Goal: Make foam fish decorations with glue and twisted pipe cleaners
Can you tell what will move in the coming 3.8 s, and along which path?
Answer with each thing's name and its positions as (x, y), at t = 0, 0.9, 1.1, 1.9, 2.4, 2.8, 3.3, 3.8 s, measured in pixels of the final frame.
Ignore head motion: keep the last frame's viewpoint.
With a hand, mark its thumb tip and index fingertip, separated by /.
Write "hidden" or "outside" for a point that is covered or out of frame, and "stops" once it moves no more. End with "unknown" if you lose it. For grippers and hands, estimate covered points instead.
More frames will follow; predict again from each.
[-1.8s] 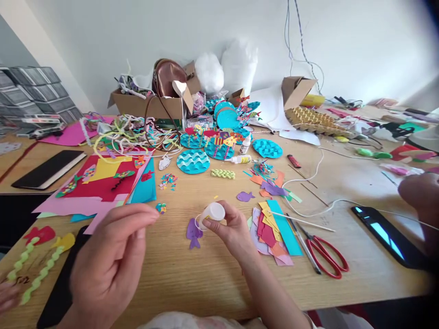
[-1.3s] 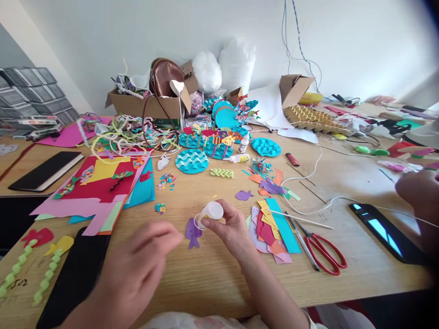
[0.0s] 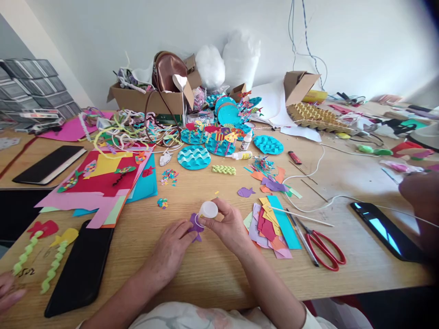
white glue bottle with yellow label: (207, 212) (205, 212) (204, 214) (203, 209) (206, 214) (205, 214) (226, 197) (262, 176)
left hand: (190, 237)/(200, 237) (189, 237)/(201, 236) (188, 237)/(201, 236) (189, 238)/(201, 237) (190, 238)/(200, 238) (189, 238)/(201, 237) (183, 238)/(199, 235) (179, 237)/(197, 233)
right hand: (198, 218)/(206, 217) (196, 217)/(203, 217) (194, 218)/(202, 217) (195, 215)/(203, 214) (197, 217)/(204, 217) (196, 219)/(203, 217) (231, 192)/(230, 192) (267, 168)/(268, 171)

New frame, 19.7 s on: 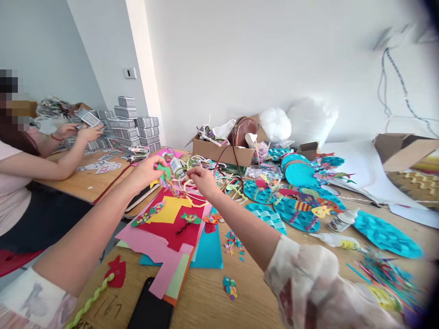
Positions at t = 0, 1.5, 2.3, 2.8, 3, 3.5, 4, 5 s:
green foam fish: (165, 172) (237, 189) (236, 190) (242, 191) (245, 191) (251, 195) (263, 199) (305, 219)
yellow dotted foam fish with pink stem: hidden (217, 199) (214, 195) (219, 195) (220, 196) (223, 197) (225, 199) (200, 202)
tan twisted pipe cleaner: hidden hidden hidden hidden hidden (242, 200) (250, 204) (288, 221)
left hand: (164, 171)/(166, 168) (228, 206)/(229, 187) (224, 200)/(219, 182) (232, 200)/(221, 188) (233, 201)/(228, 194) (231, 200)/(229, 195) (234, 199)/(234, 198) (204, 199)/(201, 194)
right hand: (191, 176)/(184, 176) (233, 205)/(237, 209) (235, 201)/(241, 203) (239, 202)/(245, 204) (240, 204)/(245, 205) (242, 210)/(247, 206) (248, 213)/(250, 214) (288, 231)/(289, 237)

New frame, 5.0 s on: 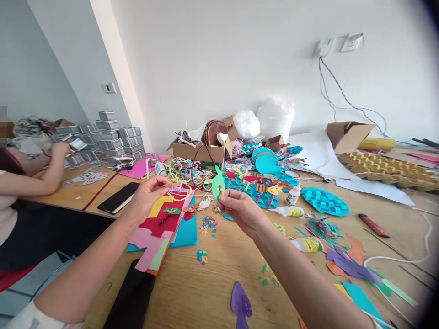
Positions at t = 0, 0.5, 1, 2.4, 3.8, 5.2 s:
green foam fish: (218, 184) (222, 206) (227, 210) (202, 243) (185, 295) hidden
yellow dotted foam fish with pink stem: (167, 190) (144, 202) hidden hidden (148, 239) (148, 239)
tan twisted pipe cleaner: (221, 191) (229, 214) (232, 218) (275, 267) (253, 287) (278, 299)
left hand: (169, 187)/(168, 184) (132, 205)/(143, 206) unknown
right hand: (218, 196)/(224, 202) (228, 221)/(232, 224) (227, 224)/(235, 229) (253, 224)/(257, 234) (229, 258)/(231, 268) (290, 318)/(275, 295)

